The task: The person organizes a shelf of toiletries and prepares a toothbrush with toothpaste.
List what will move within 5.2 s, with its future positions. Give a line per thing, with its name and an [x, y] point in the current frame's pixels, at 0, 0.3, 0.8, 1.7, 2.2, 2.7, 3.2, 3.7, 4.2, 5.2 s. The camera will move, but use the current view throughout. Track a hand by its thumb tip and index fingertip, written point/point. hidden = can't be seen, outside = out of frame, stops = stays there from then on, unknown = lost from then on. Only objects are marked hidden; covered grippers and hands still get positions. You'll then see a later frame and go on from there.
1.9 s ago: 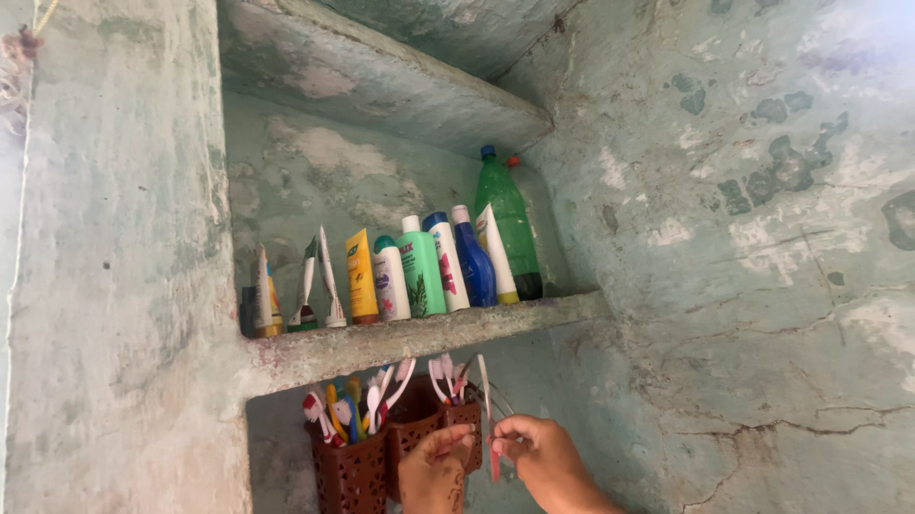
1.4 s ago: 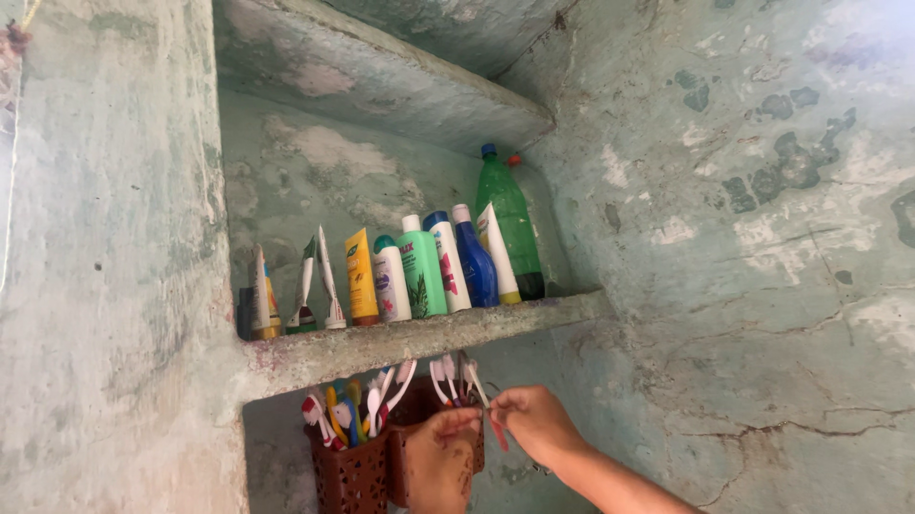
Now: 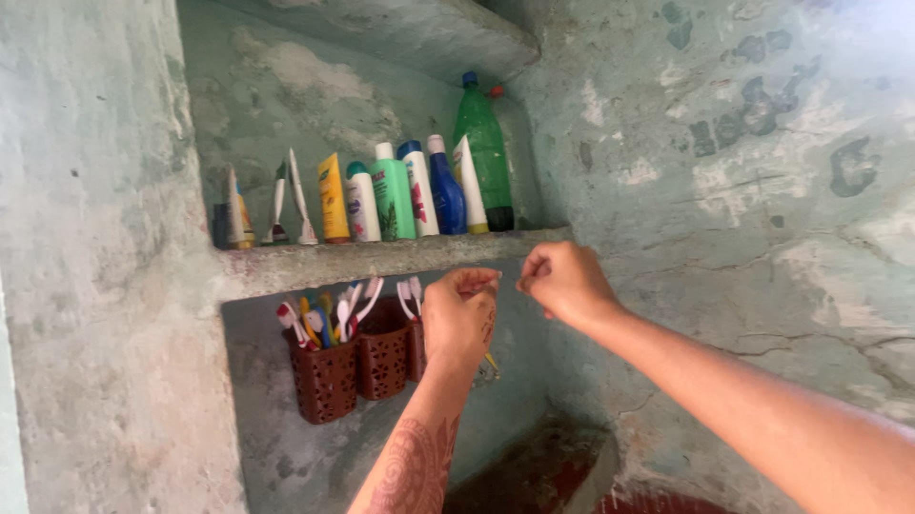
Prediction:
left hand: [491, 285]/[492, 279] [559, 283]/[559, 277] [682, 289]/[679, 280] [803, 397]/[793, 386] [796, 464]/[787, 453] outside/[760, 508] outside outside outside outside
right hand: [518, 283]/[527, 285] [608, 279]/[615, 279] [741, 285]/[752, 285] [896, 401]/[905, 400] [868, 478]/[874, 482] outside outside outside outside outside

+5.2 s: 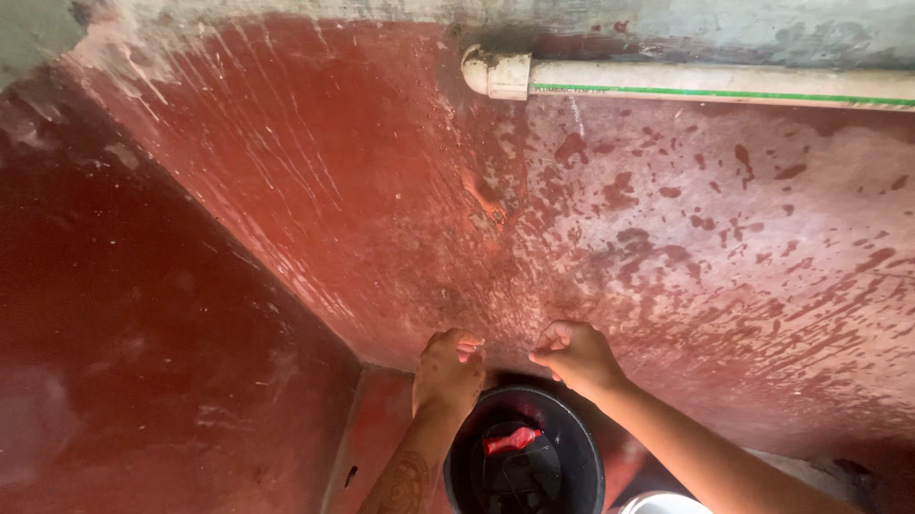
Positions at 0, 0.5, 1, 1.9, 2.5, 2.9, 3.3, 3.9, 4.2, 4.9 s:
left hand: [478, 353]/[476, 343] [467, 349]/[469, 335] [476, 368]/[476, 359] [496, 415]/[495, 407] [499, 431]/[498, 423] [501, 458]/[500, 445] [501, 489]/[501, 474] [508, 481]/[509, 485] [534, 483]/[534, 485] [545, 493]/[541, 494]
right hand: [532, 356]/[540, 355] [538, 356]/[546, 356] [535, 373]/[543, 371] [539, 419]/[545, 421] [540, 432]/[547, 433] [540, 459]/[546, 460] [540, 477]/[545, 479] [550, 479]/[547, 477] [545, 467]/[549, 470] [543, 457]/[546, 464]

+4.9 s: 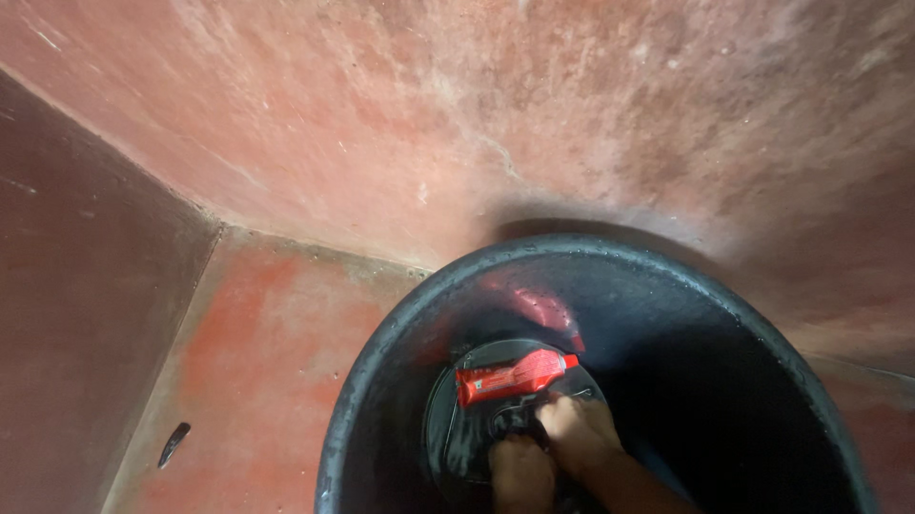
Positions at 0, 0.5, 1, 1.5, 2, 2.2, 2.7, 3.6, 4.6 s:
U-shaped steel tongue cleaner: hidden [550, 454] [542, 456] [578, 348] [678, 498] [544, 395] [577, 397] hidden hidden
thin metal tongue cleaner: hidden hidden [493, 426] [385, 342] [479, 346] [418, 322] [455, 368] hidden hidden
left hand: [542, 472]/[533, 472] [521, 459]/[518, 459] [469, 429]/[475, 419] [438, 405]/[444, 387] [477, 367]/[490, 363] [472, 385]/[485, 359] [443, 436]/[466, 409] [498, 433]/[511, 428] [493, 436]/[511, 417]
right hand: [541, 408]/[546, 420] [550, 441]/[542, 426] [543, 421]/[537, 420] [582, 337]/[566, 346] [619, 353]/[559, 376] [604, 323]/[560, 371] [598, 405]/[583, 390] [580, 444]/[573, 447] [574, 444]/[590, 449]

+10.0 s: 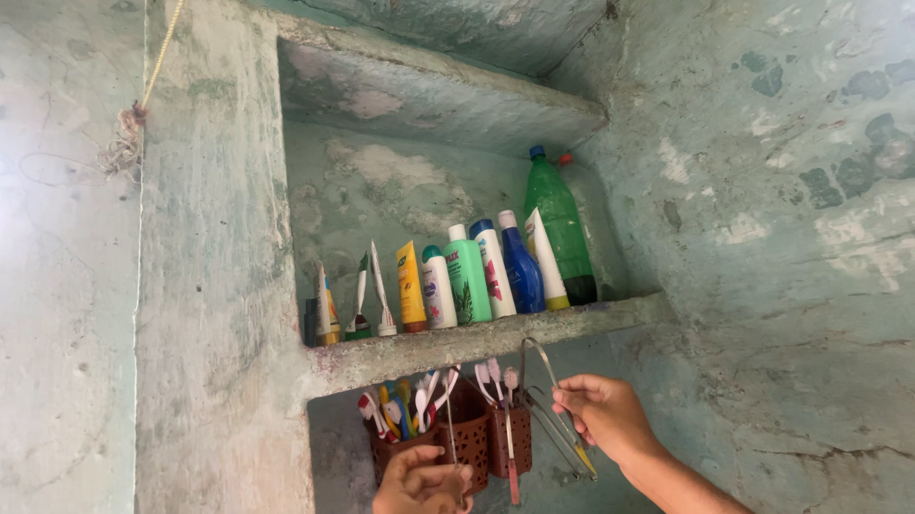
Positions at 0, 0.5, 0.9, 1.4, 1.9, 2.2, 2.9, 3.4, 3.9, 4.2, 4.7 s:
U-shaped steel tongue cleaner: [543, 371] [539, 380] [533, 401] [535, 423] [547, 422] [520, 451] [520, 451] [520, 451] [520, 451] [520, 451] hidden
thin metal tongue cleaner: [452, 428] [478, 426] [486, 431] [512, 439] [507, 442] [476, 422] [459, 486] [459, 486] [459, 486] [459, 486] hidden
left hand: [460, 466]/[435, 461] [487, 463]/[462, 458] [493, 473]/[471, 465] [521, 484]/[503, 475] [515, 476]/[496, 457] [493, 460]/[480, 439] [574, 414]/[565, 378] [782, 414]/[761, 392] outside outside outside
right hand: [558, 395]/[553, 399] [554, 405]/[549, 407] [540, 413]/[539, 415] [537, 432]/[546, 447] [544, 431]/[558, 440] [538, 412]/[549, 415] [687, 424]/[695, 423] outside outside outside outside

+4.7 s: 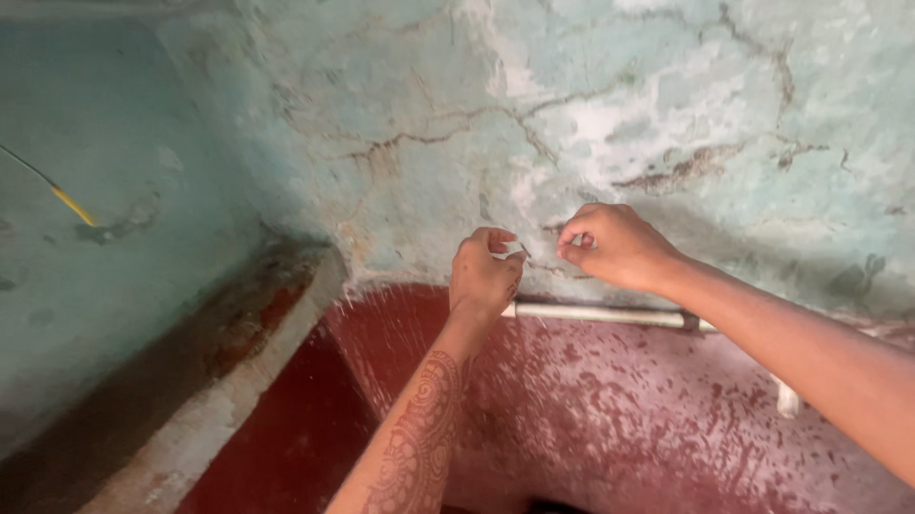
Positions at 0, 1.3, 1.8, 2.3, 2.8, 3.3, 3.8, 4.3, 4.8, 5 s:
left hand: [523, 257]/[509, 242] [527, 454]/[525, 441] [545, 471]/[544, 463] outside outside outside outside outside outside outside
right hand: [565, 253]/[563, 250] [560, 448]/[560, 446] [569, 494]/[571, 495] outside outside outside outside outside outside outside

